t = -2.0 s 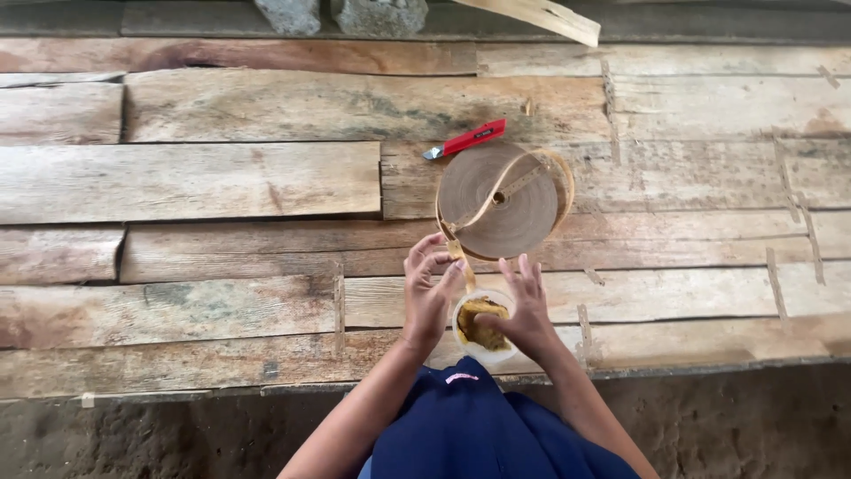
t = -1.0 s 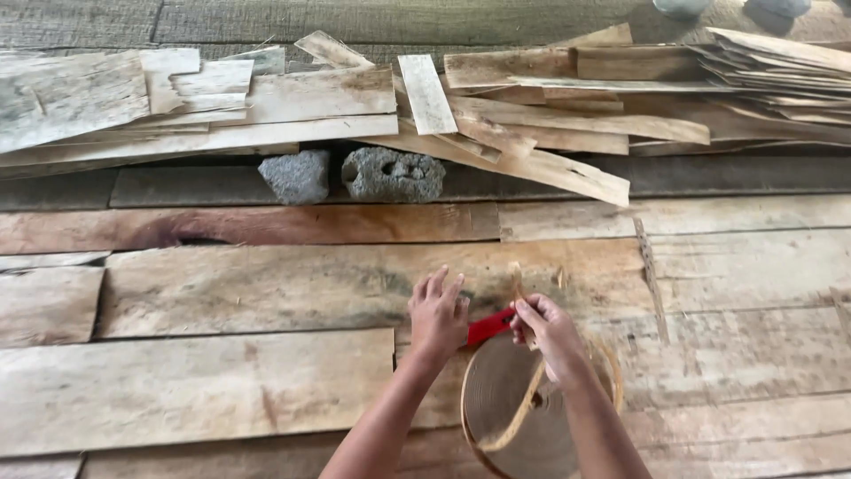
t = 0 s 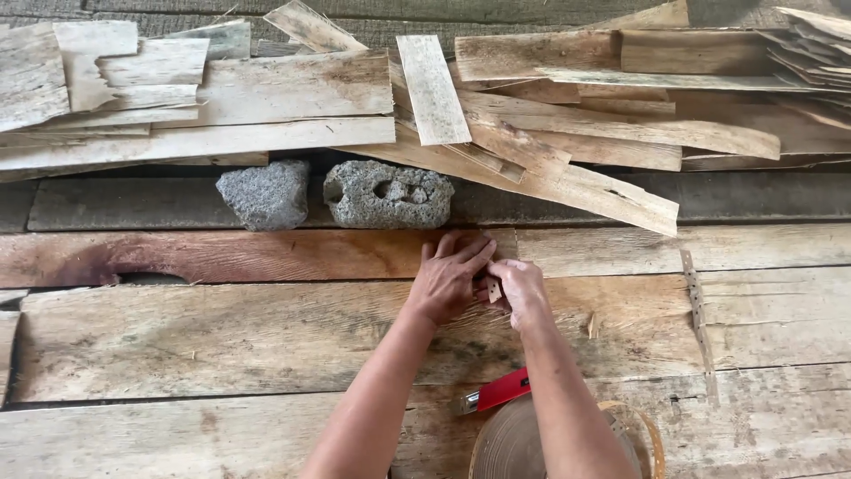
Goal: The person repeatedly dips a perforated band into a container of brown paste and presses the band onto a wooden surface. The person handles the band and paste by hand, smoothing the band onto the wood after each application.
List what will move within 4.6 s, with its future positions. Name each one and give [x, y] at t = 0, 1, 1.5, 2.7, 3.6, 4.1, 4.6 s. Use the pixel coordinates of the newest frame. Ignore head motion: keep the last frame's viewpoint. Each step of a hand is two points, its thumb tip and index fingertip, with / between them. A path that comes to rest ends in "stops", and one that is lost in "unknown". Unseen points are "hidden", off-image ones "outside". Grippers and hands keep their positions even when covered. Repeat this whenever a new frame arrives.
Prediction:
left hand: [475, 277]/[495, 246] [465, 273]/[490, 241] [487, 280]/[490, 245] [491, 299]/[487, 226] [470, 260]/[487, 229] [468, 266]/[485, 225] [490, 281]/[491, 248]
right hand: [491, 262]/[488, 271] [491, 292]/[490, 308] [479, 295]/[487, 316] [485, 226]/[534, 226] [487, 278]/[535, 264] [487, 243]/[530, 223] [480, 319]/[520, 276]

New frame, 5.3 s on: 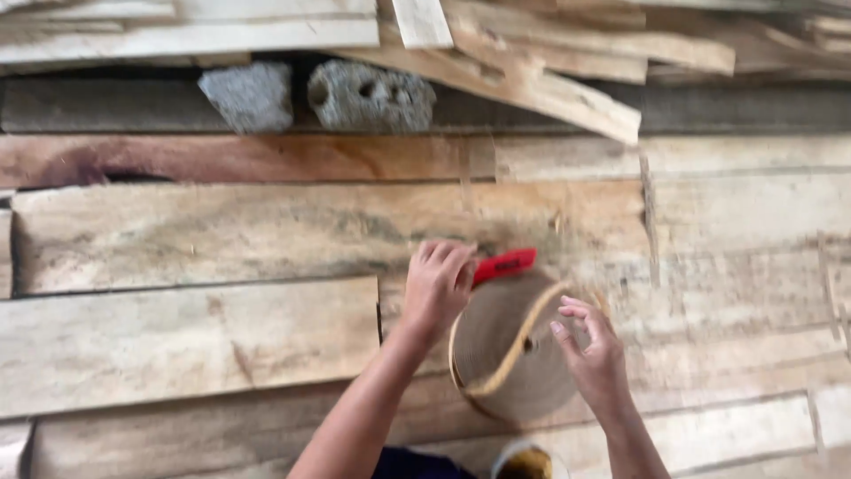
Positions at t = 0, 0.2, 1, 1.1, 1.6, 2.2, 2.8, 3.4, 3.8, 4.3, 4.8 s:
long perforated paper band: [521, 335] [521, 335] [502, 368] [494, 367] [587, 387] [544, 402] [523, 431] [505, 412] [507, 432] [462, 410] [485, 394]
left hand: [473, 258]/[475, 251] [512, 391]/[490, 366] [439, 419]/[448, 397] [434, 409]/[443, 395] [464, 384]/[453, 382] [508, 439]/[529, 425] [435, 471]/[398, 389] [404, 447]/[410, 364] [497, 450]/[504, 441] [377, 426]/[394, 380] [457, 411]/[466, 398]
right hand: [556, 327]/[562, 313] [571, 364]/[575, 348] [577, 382]/[578, 378] [579, 386]/[581, 382] [595, 417]/[607, 391] [569, 412]/[589, 381] [629, 401]/[622, 393] [593, 390]/[592, 376] [532, 416]/[537, 400] [517, 409]/[519, 404] [510, 405]/[509, 397]

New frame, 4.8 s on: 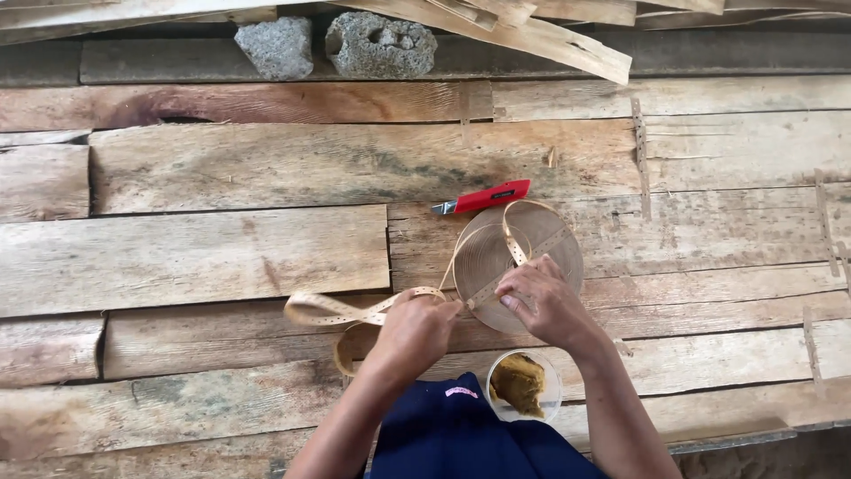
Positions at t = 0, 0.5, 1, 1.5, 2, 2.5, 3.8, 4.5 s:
long perforated paper band: [476, 298] [493, 290] [503, 300] [525, 309] [568, 357] [536, 367] [476, 412] [508, 320]
left hand: [452, 315]/[462, 308] [466, 324]/[466, 323] [480, 325]/[496, 325] [505, 342]/[521, 339] [503, 398]/[506, 406] [495, 407]/[496, 430] outside [491, 276]/[508, 268]
right hand: [497, 303]/[497, 298] [526, 276]/[521, 283] [592, 259]/[593, 229] [620, 280]/[625, 281] [634, 326]/[633, 338] [543, 412]/[515, 394] [532, 439]/[498, 387] [519, 355]/[519, 297]

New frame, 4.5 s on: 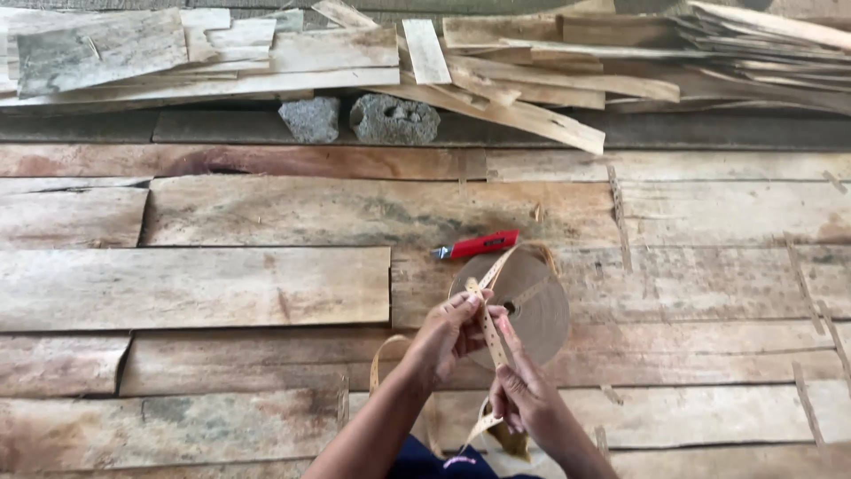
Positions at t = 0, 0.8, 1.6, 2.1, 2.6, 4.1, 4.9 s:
long perforated paper band: [492, 339] [500, 207] [493, 208] [490, 202] [492, 205] [491, 216] [487, 214]
left hand: [477, 299]/[493, 294] [487, 159]/[487, 155] [484, 160]/[478, 161] [482, 162]/[483, 156] [484, 173]/[489, 161] [491, 178]/[491, 156] [493, 195]/[491, 155]
right hand: [500, 370]/[502, 320] [508, 249]/[513, 249] [496, 246]/[495, 252] [491, 236]/[490, 244] [492, 240]/[490, 252] [487, 243]/[490, 258] [474, 237]/[469, 245]

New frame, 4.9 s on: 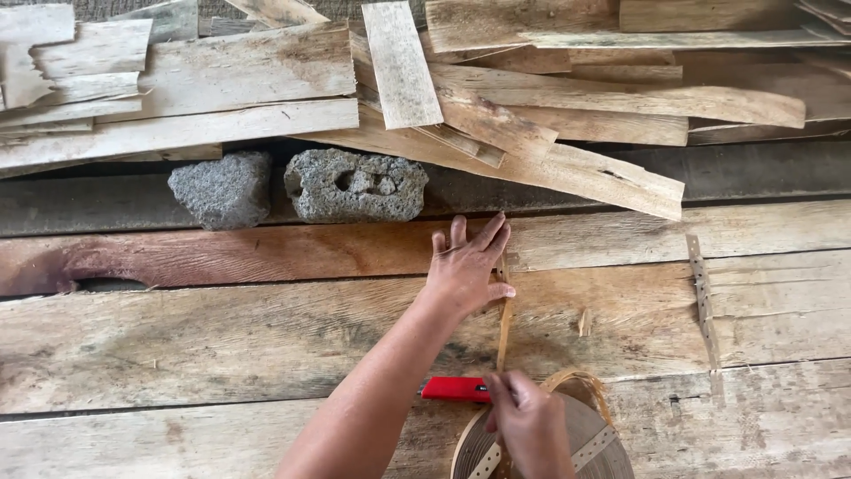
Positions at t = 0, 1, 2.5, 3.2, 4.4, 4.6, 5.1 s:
long perforated paper band: [505, 326] [532, 380] [533, 358] [523, 343] [782, 381] [719, 331] [705, 321]
left hand: [514, 294]/[509, 225] [512, 288]/[495, 215] [506, 269]/[507, 236] [507, 287]/[503, 256] [728, 300]/[727, 292] [679, 265]/[669, 252] [663, 254]/[653, 235]
right hand: [489, 383]/[481, 388] [504, 243]/[549, 228] [500, 282]/[540, 246] [525, 348]/[551, 314] [741, 410]/[745, 430] [704, 366]/[700, 379] [698, 348]/[694, 363]

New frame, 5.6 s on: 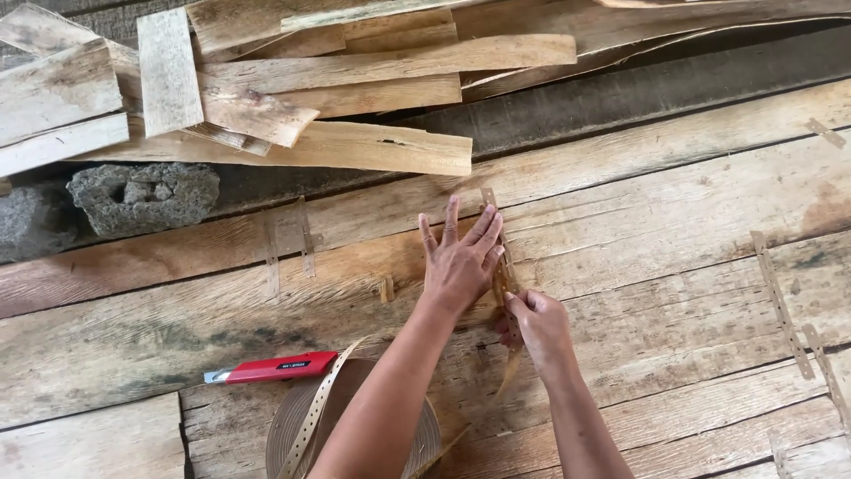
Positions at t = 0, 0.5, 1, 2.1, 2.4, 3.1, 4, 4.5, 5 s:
long perforated paper band: [505, 293] [513, 355] [323, 394] [323, 394] [323, 394] [480, 452] [462, 450] [411, 446] outside
left hand: [499, 250]/[499, 220] [514, 289]/[497, 220] [513, 290]/[495, 215] [501, 291]/[495, 210] [488, 276]/[496, 213] [553, 191]/[553, 145] [556, 198]/[553, 153] [582, 409]/[610, 361] outside
right hand: [505, 294]/[501, 312] [506, 291]/[503, 309] [525, 263]/[550, 271] [495, 256]/[548, 236] [492, 281]/[562, 250] [560, 390]/[574, 385] [564, 434]/[559, 419] outside/[615, 463] outside

